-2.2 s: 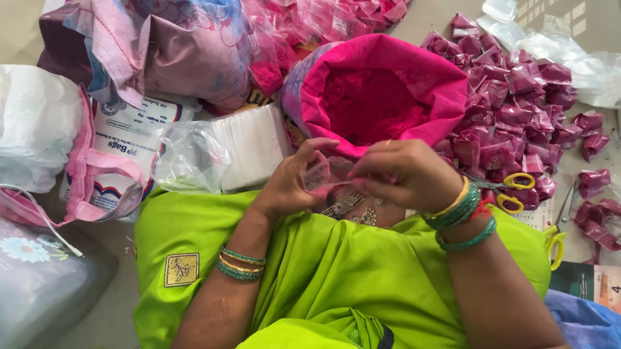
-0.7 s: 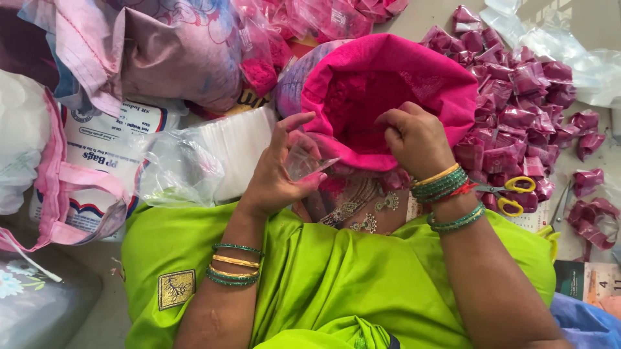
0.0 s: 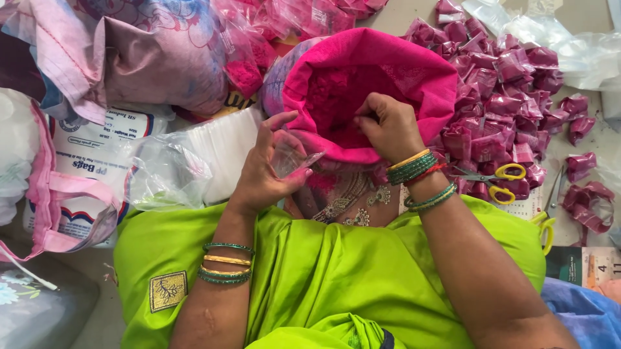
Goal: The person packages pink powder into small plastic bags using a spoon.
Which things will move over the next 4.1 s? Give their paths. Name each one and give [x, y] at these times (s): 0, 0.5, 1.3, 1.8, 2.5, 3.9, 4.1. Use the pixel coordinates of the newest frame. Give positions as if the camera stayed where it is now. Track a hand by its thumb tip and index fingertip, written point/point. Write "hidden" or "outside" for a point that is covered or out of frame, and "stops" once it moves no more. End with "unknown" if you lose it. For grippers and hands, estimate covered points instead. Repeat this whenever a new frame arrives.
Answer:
metal spoon: hidden hidden [363, 97] [359, 113] [331, 155] [359, 108] [367, 103]
left hand: [309, 174]/[291, 113] [309, 173]/[290, 112] [311, 177]/[296, 114] [310, 187]/[303, 119] [308, 188]/[303, 120] stops
right hand: [359, 121]/[360, 115] [364, 117]/[373, 115] [409, 87]/[418, 85] [408, 95]/[416, 96] [360, 157]/[363, 156] [398, 98]/[409, 101] [411, 93]/[420, 98]

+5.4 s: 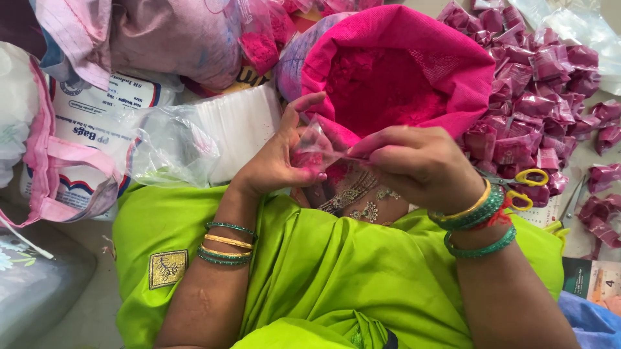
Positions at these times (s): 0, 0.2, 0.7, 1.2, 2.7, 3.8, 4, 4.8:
small clear plastic bag: [313, 150] [311, 146] [314, 145] [313, 143] [310, 143] [307, 137] [307, 136] [311, 139]
metal spoon: [346, 157] [366, 114] [371, 109] [375, 105] hidden [377, 113] [376, 102] [371, 115]
left hand: [321, 181]/[320, 95] [318, 181]/[318, 93] [322, 181]/[321, 96] [319, 177]/[318, 94] [319, 174]/[317, 85] [317, 169]/[308, 87] [317, 169]/[308, 86] [320, 173]/[316, 84]
right hand: [373, 164]/[377, 162] [411, 125]/[419, 129] [380, 113]/[391, 112] [400, 96]/[411, 97] [380, 162]/[385, 159] [389, 104]/[401, 105] [408, 92]/[419, 94] [408, 109]/[419, 116]

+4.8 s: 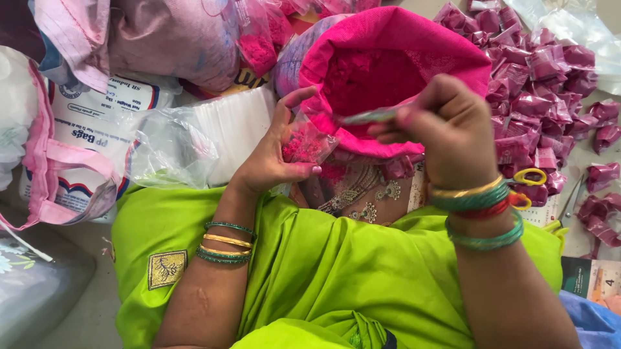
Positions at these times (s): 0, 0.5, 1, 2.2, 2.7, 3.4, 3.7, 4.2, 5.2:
small clear plastic bag: [308, 141] [310, 143] [306, 137] [319, 149] [326, 144] [315, 154] [324, 147] [289, 129] [295, 119]
metal spoon: [367, 117] [351, 147] [392, 101] hidden hidden hidden hidden hidden [381, 107]
left hand: [317, 174]/[312, 86] [318, 177]/[315, 87] [311, 172]/[308, 83] [332, 188]/[342, 133] [329, 171]/[341, 140] [329, 184]/[332, 138] [330, 185]/[333, 143] [264, 156]/[311, 119] [310, 152]/[298, 106]
right hand: [403, 111]/[414, 118] [380, 163]/[387, 156] [423, 107]/[428, 106] [345, 174]/[339, 161] [360, 170]/[340, 146] [346, 180]/[344, 166] [384, 150]/[348, 142] [362, 138]/[364, 126] [410, 98]/[414, 99]

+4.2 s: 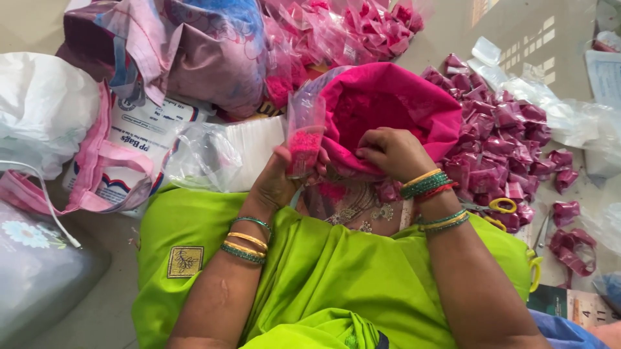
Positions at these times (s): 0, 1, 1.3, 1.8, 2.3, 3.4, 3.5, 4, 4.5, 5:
small clear plastic bag: [305, 139] [309, 134] [316, 134] [321, 135] [316, 132] [318, 133] [321, 134] [315, 128] [329, 130] [352, 159]
metal spoon: hidden [376, 133] [386, 126] [388, 103] [391, 100] [403, 105] [405, 97] [395, 102] hidden hidden
left hand: [286, 155]/[321, 135] [319, 161]/[311, 124] [324, 167]/[316, 130] [327, 169]/[319, 130] [325, 166]/[316, 126] [326, 165]/[319, 129] [328, 167]/[321, 131] [316, 155]/[314, 123] [318, 146]/[317, 117] [349, 200]/[358, 150]
right hand: [361, 155]/[362, 146] [399, 127]/[402, 127] [419, 119]/[423, 120] [430, 105]/[433, 103] [433, 112]/[435, 117] [440, 105]/[443, 106] [448, 99]/[451, 100] [404, 123]/[406, 127] [334, 155]/[350, 109] [383, 160]/[372, 152]

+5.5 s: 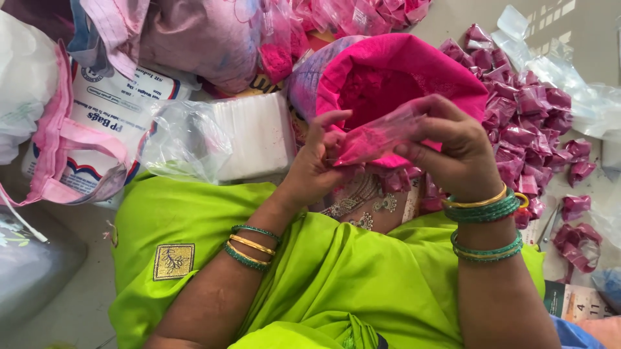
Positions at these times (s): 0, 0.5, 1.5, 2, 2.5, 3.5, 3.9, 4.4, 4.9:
small clear plastic bag: [376, 137] [385, 139] [382, 148] [362, 158] [360, 168] [348, 155] [340, 141] [327, 128] [343, 122]
left hand: [359, 171]/[350, 121] [341, 153]/[343, 140] [328, 144]/[332, 155] [364, 200]/[370, 158] [360, 204]/[369, 164] [341, 182]/[361, 170] [324, 158]/[355, 152] [291, 129]/[344, 117] [346, 154]/[332, 97]
right hand: [396, 151]/[396, 140] [400, 156]/[402, 145] [402, 159]/[411, 149] [380, 184]/[377, 165] [394, 168]/[385, 160] [421, 157]/[393, 130] [408, 139]/[392, 108] [399, 130]/[392, 118] [359, 153]/[363, 142]

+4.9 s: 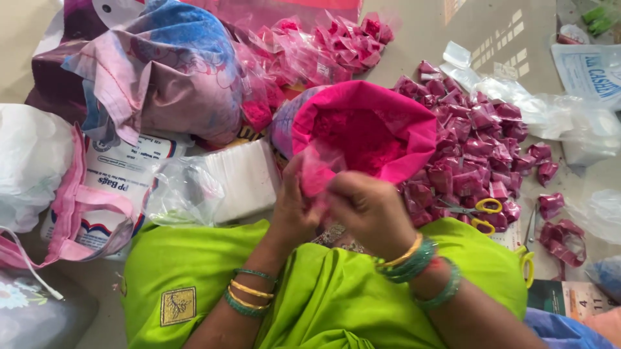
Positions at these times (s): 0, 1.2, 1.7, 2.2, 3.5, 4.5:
small clear plastic bag: hidden hidden hidden hidden [280, 183] [302, 187]
left hand: [326, 196]/[304, 151] [162, 194]/[170, 192] [198, 191]/[187, 193] [190, 184]/[184, 184] [269, 179]/[271, 183] [294, 200]/[294, 197]
right hand: [331, 195]/[332, 185] [393, 102]/[389, 101] [402, 138]/[398, 141] [395, 141]/[393, 145] [335, 177]/[330, 154] [350, 185]/[338, 161]

